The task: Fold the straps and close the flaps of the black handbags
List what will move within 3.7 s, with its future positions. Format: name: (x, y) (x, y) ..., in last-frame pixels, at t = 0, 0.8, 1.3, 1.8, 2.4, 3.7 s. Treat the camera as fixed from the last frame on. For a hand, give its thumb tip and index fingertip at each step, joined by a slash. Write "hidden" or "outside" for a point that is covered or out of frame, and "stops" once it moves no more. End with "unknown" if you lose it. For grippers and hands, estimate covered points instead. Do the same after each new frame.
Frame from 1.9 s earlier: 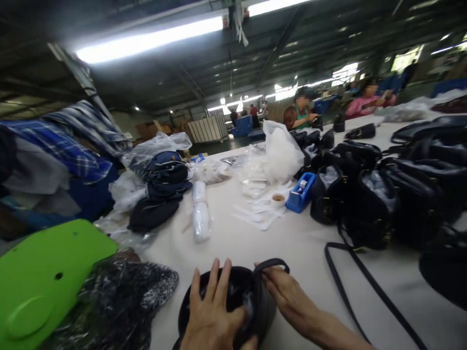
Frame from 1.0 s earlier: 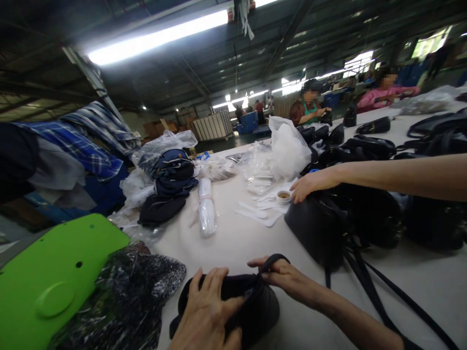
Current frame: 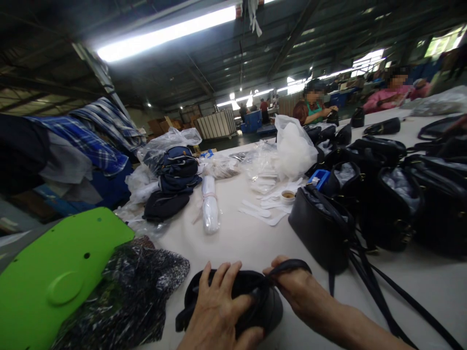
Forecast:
black handbag with gold clasp and strap: (237, 305) (236, 311) (231, 315) (225, 317) (220, 317) (228, 318)
left hand: (246, 330)/(254, 304) (236, 307)/(244, 269) (233, 281)/(246, 279) (207, 277)/(213, 273) (196, 285)/(196, 280) (205, 299)/(211, 302)
right hand: (276, 280)/(264, 283) (267, 285)/(254, 272) (252, 280)/(244, 286) (255, 294)/(238, 283) (254, 305)/(238, 281) (254, 303)/(240, 284)

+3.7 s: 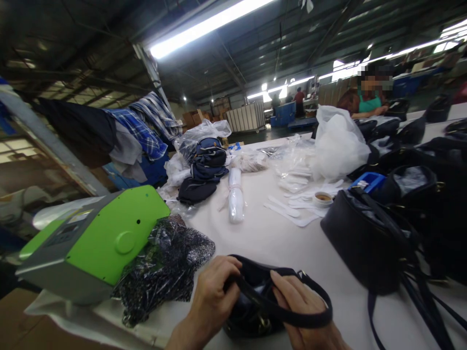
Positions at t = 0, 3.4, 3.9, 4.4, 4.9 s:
black handbag with gold clasp and strap: (255, 301) hidden (252, 306) (252, 314) (238, 316)

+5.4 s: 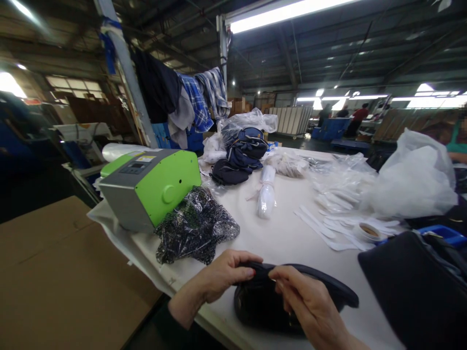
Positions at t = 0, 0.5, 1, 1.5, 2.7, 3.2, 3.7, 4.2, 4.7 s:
black handbag with gold clasp and strap: (281, 301) (278, 300) (278, 300) (282, 292) (286, 287) (285, 290) (292, 296) stops
left hand: (258, 278)/(264, 263) (261, 271)/(267, 263) (269, 317)/(266, 262) (271, 301)/(259, 253) unknown
right hand: (281, 280)/(269, 281) (268, 273)/(263, 274) (272, 276)/(266, 270) (268, 281)/(258, 273) (245, 308)/(239, 299) (331, 278)/(327, 254) (336, 278)/(330, 279) (348, 293)/(342, 282) (348, 285)/(339, 289)

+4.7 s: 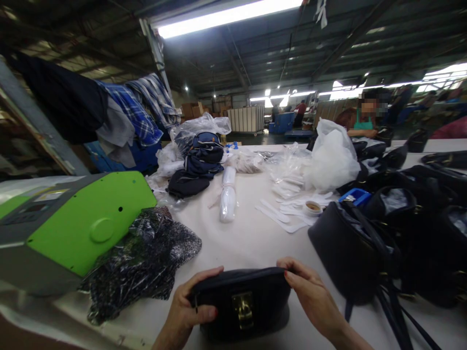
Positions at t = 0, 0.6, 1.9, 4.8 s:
black handbag with long buckled strap: (348, 251) (348, 251) (348, 251) (248, 305)
left hand: (215, 311)/(219, 272) (216, 312)/(219, 270) (189, 280)/(199, 273) (229, 314)/(217, 268)
right hand: (286, 272)/(283, 277) (286, 287)/(280, 271) (283, 286)/(279, 267) (280, 335)/(263, 288)

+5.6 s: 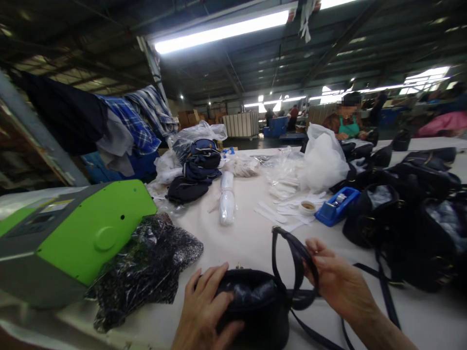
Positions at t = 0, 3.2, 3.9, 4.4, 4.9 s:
black handbag with long buckled strap: (250, 309) (268, 284) (257, 292) (248, 298) (257, 295)
right hand: (315, 259)/(309, 248) (288, 244)/(286, 241) unknown

